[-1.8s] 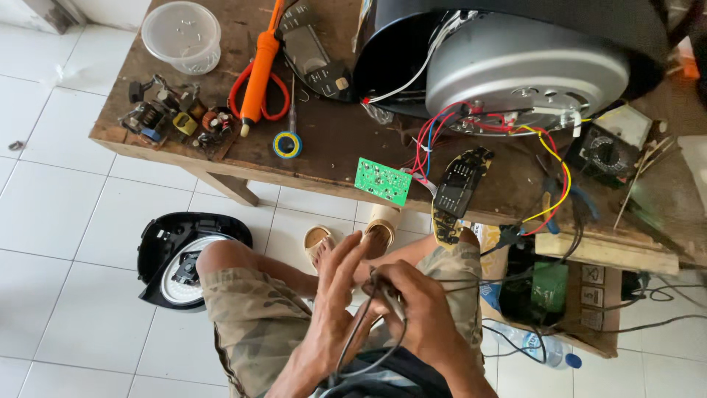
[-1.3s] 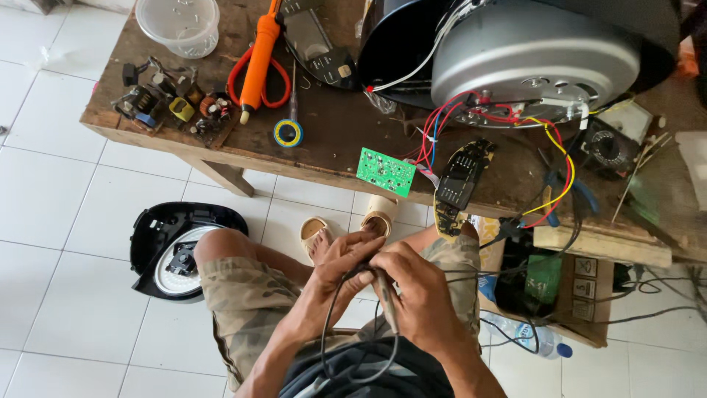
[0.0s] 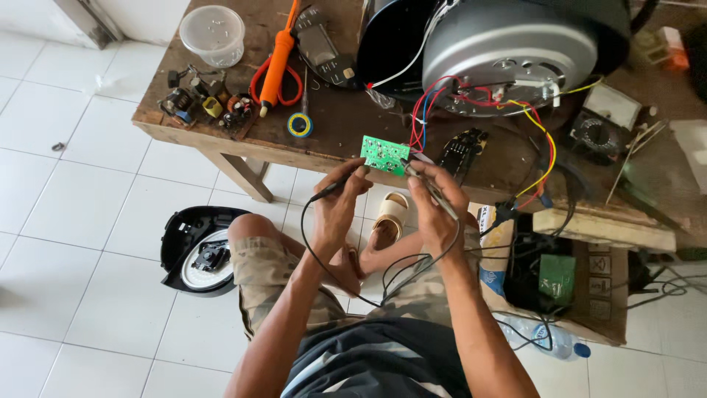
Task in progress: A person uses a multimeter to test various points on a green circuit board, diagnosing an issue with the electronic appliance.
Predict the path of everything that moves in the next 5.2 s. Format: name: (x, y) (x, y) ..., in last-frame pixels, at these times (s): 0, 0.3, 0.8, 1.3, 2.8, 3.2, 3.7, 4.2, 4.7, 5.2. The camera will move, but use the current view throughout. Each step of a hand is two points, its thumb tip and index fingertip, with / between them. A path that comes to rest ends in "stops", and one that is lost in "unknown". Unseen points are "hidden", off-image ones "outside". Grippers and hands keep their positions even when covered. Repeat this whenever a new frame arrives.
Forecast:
black multimeter probe: (334, 186) (335, 184) (347, 175) (355, 181) (353, 180) (355, 177) (343, 177) (330, 185) (339, 240) (351, 262)
grey multimeter probe: (435, 196) (434, 189) (430, 179) (431, 185) (426, 184) (430, 182) (427, 183) (437, 189) (402, 232) (470, 298)
left hand: (366, 174)/(367, 167) (370, 171)/(367, 160) (375, 165)/(372, 155) (379, 171)/(374, 159) (378, 173)/(378, 163) (381, 171)/(382, 161) (370, 174)/(371, 163) (356, 169)/(358, 160) (364, 226)/(367, 223) (365, 267)/(368, 266)
right hand: (414, 185)/(415, 170) (412, 180)/(414, 170) (409, 172)/(411, 162) (411, 177)/(412, 167) (408, 173)/(406, 172) (413, 176)/(413, 169) (404, 176)/(405, 167) (437, 191)/(428, 170) (387, 223)/(377, 213) (454, 262)/(446, 241)

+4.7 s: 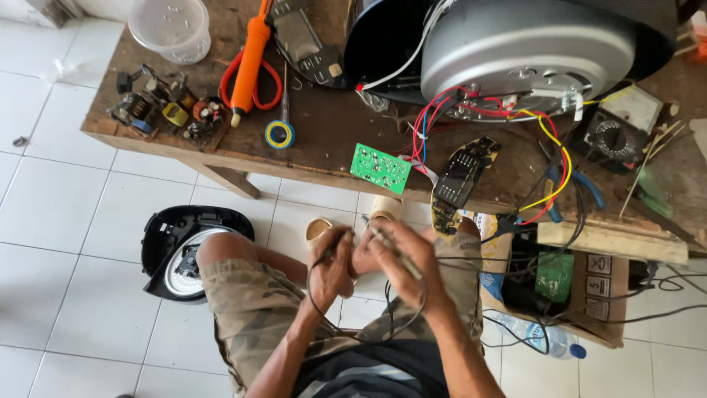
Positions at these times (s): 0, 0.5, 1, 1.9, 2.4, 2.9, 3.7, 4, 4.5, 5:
black multimeter probe: (327, 252) (341, 268) (357, 320) (308, 318) (306, 287) (303, 281) (304, 283) (305, 286) (310, 286) (315, 283)
grey multimeter probe: (394, 252) (469, 333) (392, 326) (321, 331) (317, 299) (314, 294) (314, 294) (319, 299) (324, 299) (331, 292)
black power plug with cord: hidden hidden hidden hidden (615, 283) (604, 265) (597, 253) (598, 256) (597, 258) (592, 260)
left hand: (354, 237)/(358, 231) (357, 273)/(360, 271) (379, 320)/(369, 264) (321, 296)/(322, 285) (322, 266)/(317, 267) (316, 265)/(312, 267) (319, 265)/(312, 266) (318, 273)/(315, 272) (321, 276)/(316, 275) (327, 273)/(323, 270)
right hand: (378, 244)/(367, 230) (453, 291)/(444, 265) (361, 322)/(392, 264) (504, 285)/(506, 294) (607, 287)/(622, 281) (608, 273)/(603, 273) (598, 253)/(594, 254) (599, 253)/(594, 264) (598, 252)/(590, 265) (603, 253)/(592, 258)

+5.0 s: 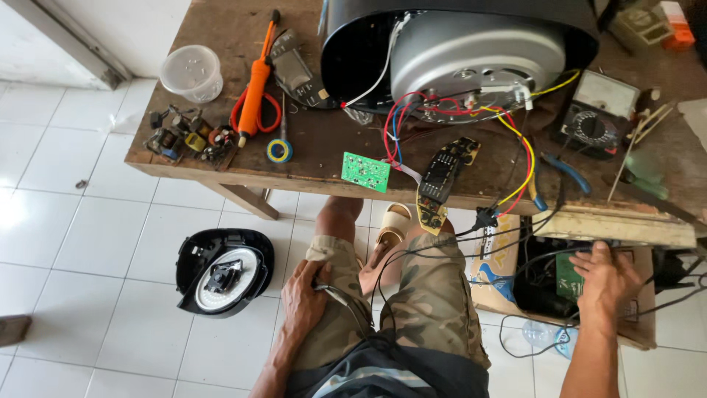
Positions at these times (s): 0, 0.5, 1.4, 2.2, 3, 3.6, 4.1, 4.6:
black multimeter probe: (319, 284) (319, 285) (316, 316) (310, 291) (325, 285) (314, 281) (318, 283) (304, 283)
grey multimeter probe: (335, 293) (335, 295) (334, 329) (327, 301) (339, 295) (331, 287) (336, 288) (318, 289)
black power plug with cord: (592, 250) (565, 288) (591, 312) (599, 253) (603, 251) (600, 248) (601, 248) (609, 256)
left hand: (329, 274)/(327, 273) (326, 281)/(324, 276) (319, 313)/(324, 299) (320, 282)/(318, 276) (331, 278)/(330, 274) (322, 274)/(320, 272) (324, 279)/(322, 274) (314, 279)/(312, 273)
right hand: (601, 241)/(593, 248) (562, 294)/(559, 306) (581, 308)/(579, 308) (601, 255)/(591, 263) (601, 246)/(598, 258) (603, 240)/(607, 250) (603, 242)/(601, 244) (609, 253)/(609, 258)

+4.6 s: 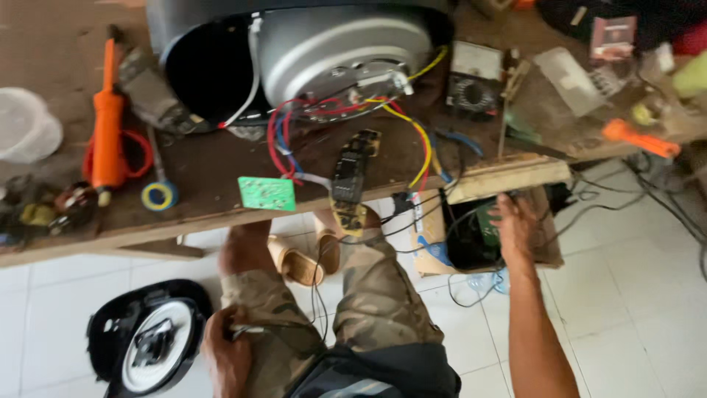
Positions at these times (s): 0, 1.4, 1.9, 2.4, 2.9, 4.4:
black multimeter probe: (234, 329) (238, 333) (237, 323) (250, 342) (304, 330) (232, 267)
grey multimeter probe: (252, 329) (258, 331) (259, 321) (274, 343) (332, 331) (303, 241)
black power plug with cord: (503, 202) (498, 199) (481, 251) (486, 251) hidden hidden
left hand: (243, 321)/(240, 314) (244, 324)/(242, 320) (246, 324)/(241, 320) (259, 350)/(251, 320) (308, 347)/(313, 305) (239, 249)/(227, 228)
right hand: (502, 199)/(503, 204) (500, 194)/(499, 198) (480, 257)/(484, 255) (479, 251)/(490, 241) (315, 348)/(304, 328) (284, 231)/(279, 204)

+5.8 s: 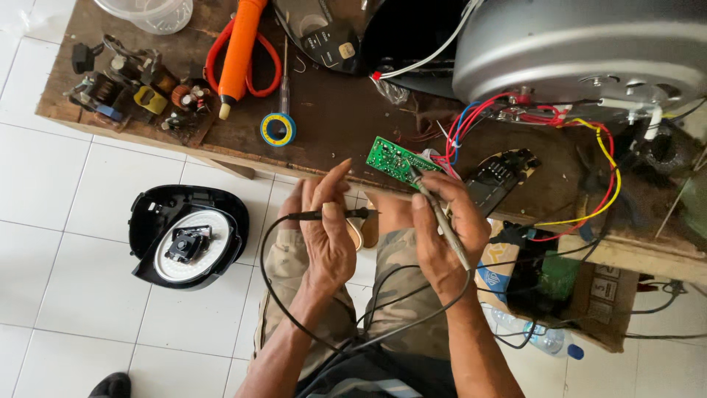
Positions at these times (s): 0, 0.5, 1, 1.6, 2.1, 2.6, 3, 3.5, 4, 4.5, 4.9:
green circuit board: (400, 163) (398, 159) (384, 166) (393, 164) (404, 163) (403, 159) (411, 155) (395, 163) (401, 162) stops
black multimeter probe: (327, 214) (338, 222) (354, 201) (360, 215) (363, 208) (364, 204) (372, 207) (362, 209) stops
grey multimeter probe: (443, 223) (440, 229) (588, 335) (535, 299) (453, 225) (448, 214) (464, 217) (448, 213) (447, 217) (453, 218) (446, 219)
left hand: (330, 212)/(351, 170) (385, 210)/(385, 178) (374, 196)/(368, 171) (388, 200)/(391, 184) (390, 196)/(389, 177) (391, 190)/(392, 169) (393, 192)/(400, 174) (383, 189)/(391, 175) (388, 194)/(393, 176) stops
right hand: (423, 201)/(424, 192) (419, 205)/(424, 185) (579, 284)/(566, 242) (516, 271)/(518, 240) (428, 200)/(436, 188) (418, 192)/(422, 182) (433, 193)/(436, 184) (424, 195)/(422, 183) (421, 197)/(420, 185) (423, 199)/(424, 188) (418, 198)/(418, 188)

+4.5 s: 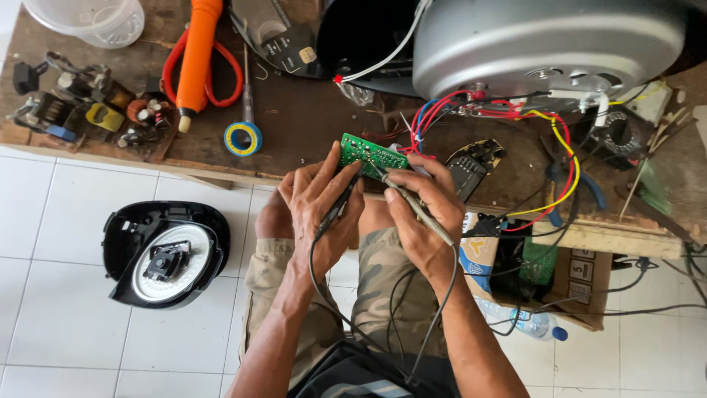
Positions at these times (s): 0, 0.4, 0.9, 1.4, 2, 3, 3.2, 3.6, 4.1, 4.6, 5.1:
black multimeter probe: (337, 206) (332, 204) (336, 199) (329, 199) (323, 210) (327, 204) (328, 205) (329, 204) (324, 200) (314, 210) (329, 176)
grey multimeter probe: (422, 212) (415, 214) (412, 215) (413, 214) (414, 218) (419, 205) (421, 206) (434, 207) (439, 229) (433, 224) (439, 218)
left hand: (360, 190)/(361, 171) (360, 189)/(360, 170) (364, 182)/(361, 165) (355, 180)/(355, 165) (358, 190)/(357, 173) (361, 188)/(359, 169) (361, 188)/(359, 169) (361, 185)/(356, 167) (350, 185)/(348, 167) (332, 196)/(339, 178) (335, 184)/(332, 148)
right hand: (392, 196)/(392, 185) (387, 195)/(386, 185) (387, 196)/(384, 186) (386, 197)/(386, 185) (388, 200)/(388, 187) (395, 191)/(397, 177) (396, 190)/(398, 176) (403, 189)/(405, 173) (414, 200)/(413, 174) (409, 197)/(410, 175) (416, 193)/(417, 169)

